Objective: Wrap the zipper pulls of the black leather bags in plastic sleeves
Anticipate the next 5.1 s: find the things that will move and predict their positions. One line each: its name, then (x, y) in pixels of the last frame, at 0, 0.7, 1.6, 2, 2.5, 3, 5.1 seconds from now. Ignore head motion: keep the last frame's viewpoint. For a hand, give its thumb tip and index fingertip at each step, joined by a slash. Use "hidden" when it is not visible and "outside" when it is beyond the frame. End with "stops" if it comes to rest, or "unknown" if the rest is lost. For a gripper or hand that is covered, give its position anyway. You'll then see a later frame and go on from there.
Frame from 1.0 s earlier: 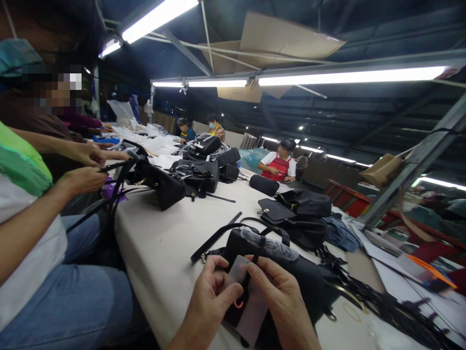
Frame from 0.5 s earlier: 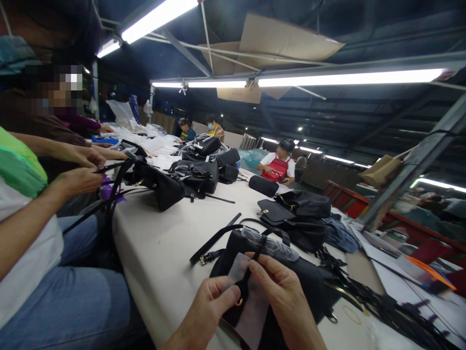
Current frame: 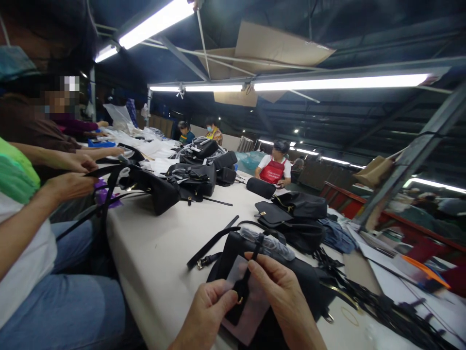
translucent plastic sleeve: (246, 299) (246, 300) (250, 305) (250, 303) (251, 298) (250, 301) (293, 330)
left hand: (244, 290)/(246, 305) (241, 296)/(238, 305) (254, 286)/(244, 297) (254, 286)/(245, 296) (254, 278)/(242, 293) (247, 280)/(261, 307) (290, 300)/(282, 306)
right hand: (249, 259)/(241, 254) (251, 257)/(245, 264) (255, 266)/(245, 253) (251, 287)/(252, 250) (256, 276)/(256, 253) (252, 261)/(255, 243) unknown

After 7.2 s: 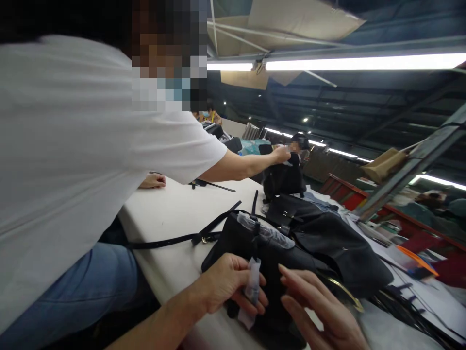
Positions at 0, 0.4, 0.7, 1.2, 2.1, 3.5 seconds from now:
translucent plastic sleeve: (251, 290) (245, 294) (238, 293) (241, 294) (243, 270) (246, 271)
left hand: (265, 282)/(267, 286) (268, 275)/(264, 287) (262, 268)/(262, 289) (258, 289)/(253, 279) (234, 276)/(250, 277) (252, 264)/(246, 274)
right hand: (280, 293)/(272, 266) (250, 270)/(248, 281) (245, 260)/(247, 270) (247, 260)/(250, 267) (261, 250)/(260, 247) (250, 260)/(263, 246)

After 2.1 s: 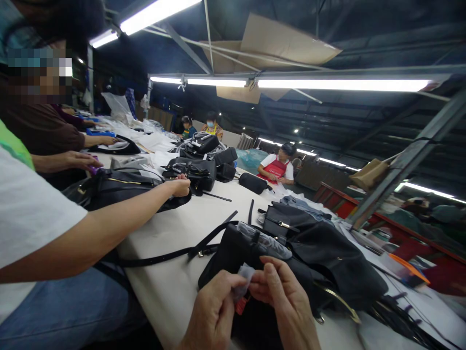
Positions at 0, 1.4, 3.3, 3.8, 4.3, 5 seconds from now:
left hand: (234, 292)/(250, 292) (251, 277)/(246, 288) (256, 272)/(252, 275) (247, 277)/(252, 289) (237, 277)/(244, 286) (234, 279)/(240, 280)
right hand: (261, 263)/(259, 260) (250, 274)/(261, 258) unknown

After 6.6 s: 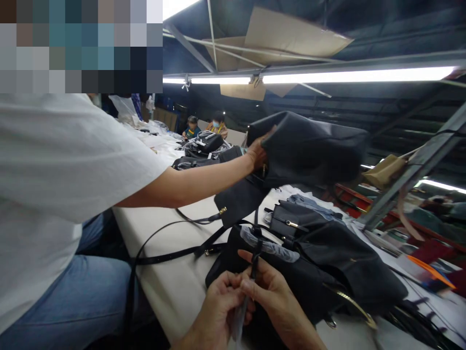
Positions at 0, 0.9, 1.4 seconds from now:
translucent plastic sleeve: (240, 306) (232, 294) (235, 306)
left hand: (250, 284)/(240, 289) (226, 309)/(230, 299) (223, 323)/(240, 323)
right hand: (243, 281)/(239, 256) (251, 274)/(241, 258) (236, 330)/(245, 281)

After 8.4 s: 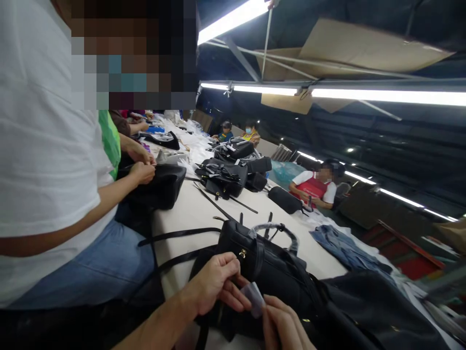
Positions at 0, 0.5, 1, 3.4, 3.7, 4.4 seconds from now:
black leather bag with wrapped handle: (258, 280) (260, 281) (258, 289) (259, 276) (260, 278) (256, 269)
translucent plastic sleeve: (253, 298) (262, 298) hidden (251, 298) (241, 285) (237, 275)

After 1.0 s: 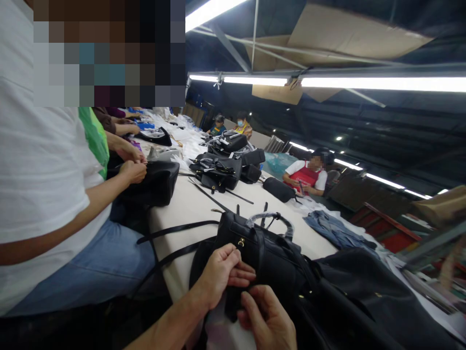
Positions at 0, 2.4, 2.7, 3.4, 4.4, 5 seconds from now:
black leather bag with wrapped handle: (256, 270) (256, 258) (257, 260) (254, 252) (253, 248) (249, 250)
translucent plastic sleeve: hidden (250, 278) (240, 268) (236, 259) (234, 247) (228, 250)
left hand: (245, 245)/(240, 258) (236, 246)/(238, 259) (241, 250)/(240, 262) (239, 248)/(232, 256) (235, 239)/(232, 227) (235, 229)/(230, 238)

